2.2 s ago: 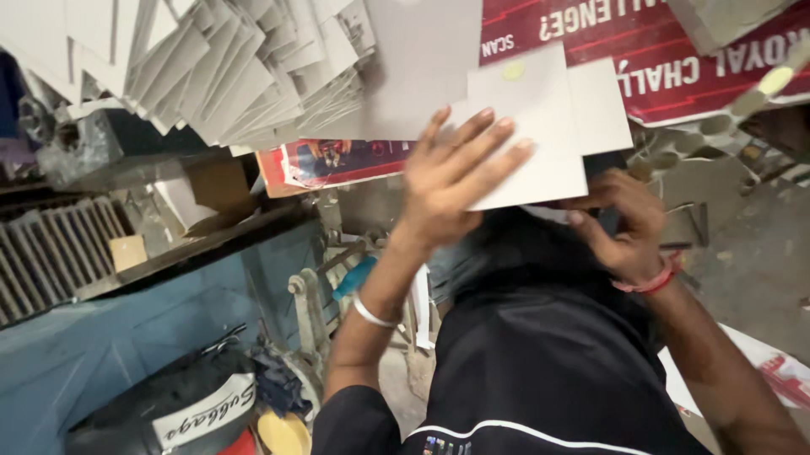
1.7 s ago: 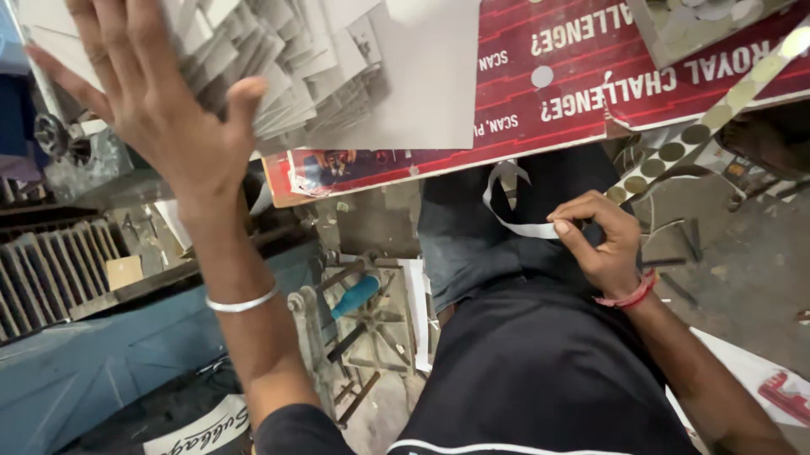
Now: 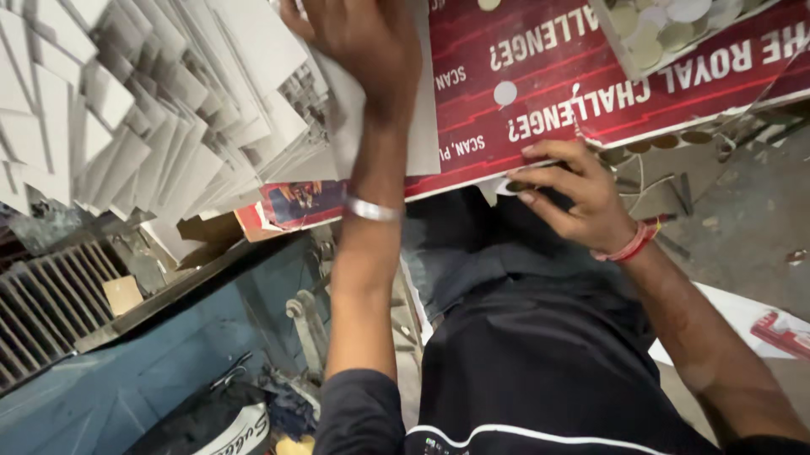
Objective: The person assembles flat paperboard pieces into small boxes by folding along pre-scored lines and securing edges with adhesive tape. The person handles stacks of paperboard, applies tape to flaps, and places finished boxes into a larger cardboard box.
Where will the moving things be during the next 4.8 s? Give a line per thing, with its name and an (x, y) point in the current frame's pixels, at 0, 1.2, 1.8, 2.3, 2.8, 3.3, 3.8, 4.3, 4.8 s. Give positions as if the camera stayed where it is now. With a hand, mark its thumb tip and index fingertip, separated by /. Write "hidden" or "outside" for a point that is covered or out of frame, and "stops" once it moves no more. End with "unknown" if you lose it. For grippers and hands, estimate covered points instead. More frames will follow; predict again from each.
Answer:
strip of round gold stickers: (671, 139) (615, 169) (623, 156) (669, 129) (669, 130) (670, 131) (690, 116) (697, 113) (687, 122)
right hand: (522, 194)/(516, 176) (516, 221)/(511, 207) (500, 212)/(509, 194) (504, 189)/(507, 145) (506, 180)/(492, 142) (501, 179)/(491, 142) (497, 183)/(494, 146) (494, 185)/(496, 148) (495, 187)/(501, 148)

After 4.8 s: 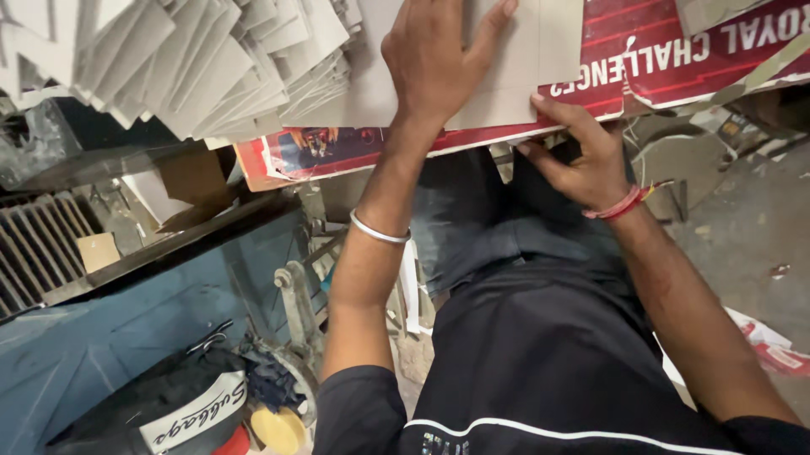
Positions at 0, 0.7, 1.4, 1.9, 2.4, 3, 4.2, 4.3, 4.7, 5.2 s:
flat paperboard box blank: (496, 51) (497, 33) (478, 41) (487, 40) (502, 1) stops
strip of round gold stickers: (747, 82) (751, 77) (722, 115) hidden hidden outside outside outside outside outside
left hand: (516, 6)/outside outside outside outside outside outside outside outside outside outside
right hand: (525, 147)/(540, 102) (524, 139)/(538, 107) (546, 168)/(551, 136) unknown

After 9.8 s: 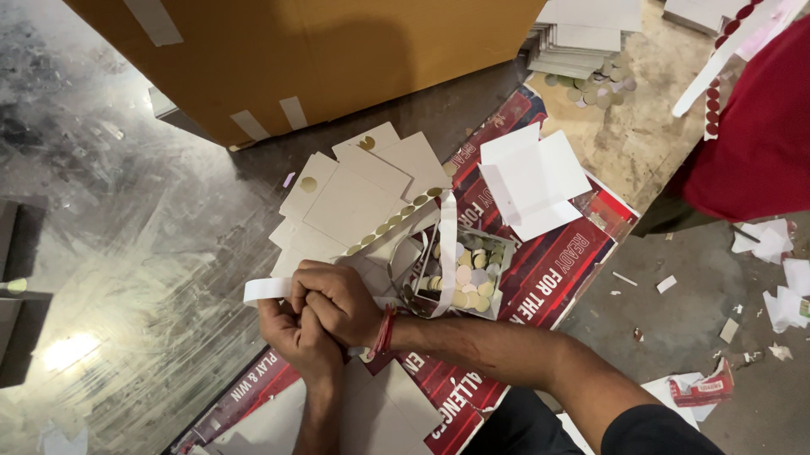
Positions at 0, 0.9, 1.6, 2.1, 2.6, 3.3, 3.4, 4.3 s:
strip of round gold stickers: (390, 224) (391, 223) (390, 225) (388, 224) (388, 225) (391, 224) (390, 225) (395, 254)
right hand: (313, 297)/(307, 306) (313, 298)/(307, 306) (313, 300)/(307, 306) (313, 299)/(307, 306) (312, 299)/(306, 305) (313, 297)/(308, 306) (314, 298)/(309, 307) (297, 359)/(288, 278)

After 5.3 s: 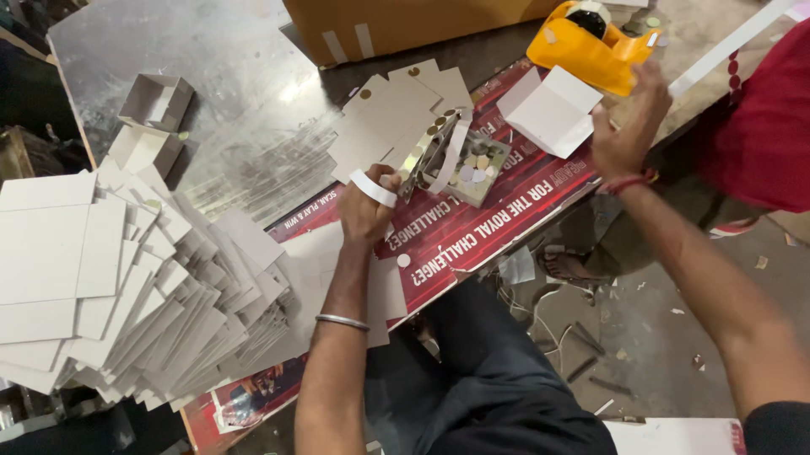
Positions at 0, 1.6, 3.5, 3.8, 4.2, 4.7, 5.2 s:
flat paperboard box blank: (361, 288) (361, 288) (365, 290) (370, 291) (371, 291) (343, 301) (341, 307)
strip of round gold stickers: (420, 152) (416, 130) (474, 81) stops
yellow tape dispenser: (590, 51) (591, 53) hidden hidden hidden (422, 226) (351, 249)
left hand: (406, 167)/(396, 162) (396, 98)/(393, 106) (406, 297)/(349, 249) (399, 340)/(365, 276) (367, 341)/(351, 313) (342, 345)/(321, 331) (339, 351)/(315, 339)
right hand: (594, 92)/(648, 23) (580, 55)/(635, 17) unknown

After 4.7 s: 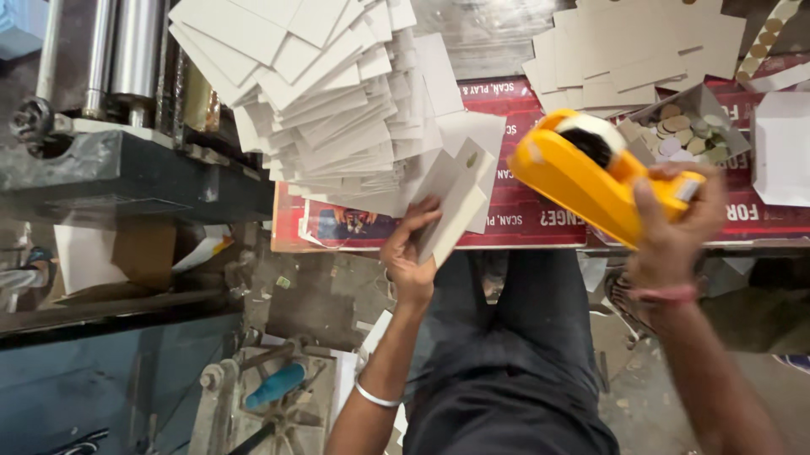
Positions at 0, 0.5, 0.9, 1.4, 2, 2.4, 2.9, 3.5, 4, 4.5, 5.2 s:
flat paperboard box blank: (449, 202) (444, 206) (533, 208) (618, 42) stops
yellow tape dispenser: (601, 177) (512, 158) stops
left hand: (446, 240)/(438, 215) (439, 242)/(427, 219) (518, 259)/(515, 245) (779, 268)/(763, 209) (719, 379)/(714, 382) (714, 382)/(709, 380) (691, 395)/(714, 377) (515, 371)/(523, 324) (502, 354)/(522, 344) (502, 355)/(528, 348) (521, 361)/(530, 329)
right hand: (641, 181)/(672, 181) (510, 227)/(530, 193) (549, 224)/(555, 202) (548, 229)/(548, 213) (553, 223)/(549, 209) (555, 222)/(554, 207) (555, 221)/(553, 207) (543, 239)/(540, 233) (620, 222)/(585, 172) (543, 238)/(540, 201) (546, 231)/(536, 203)

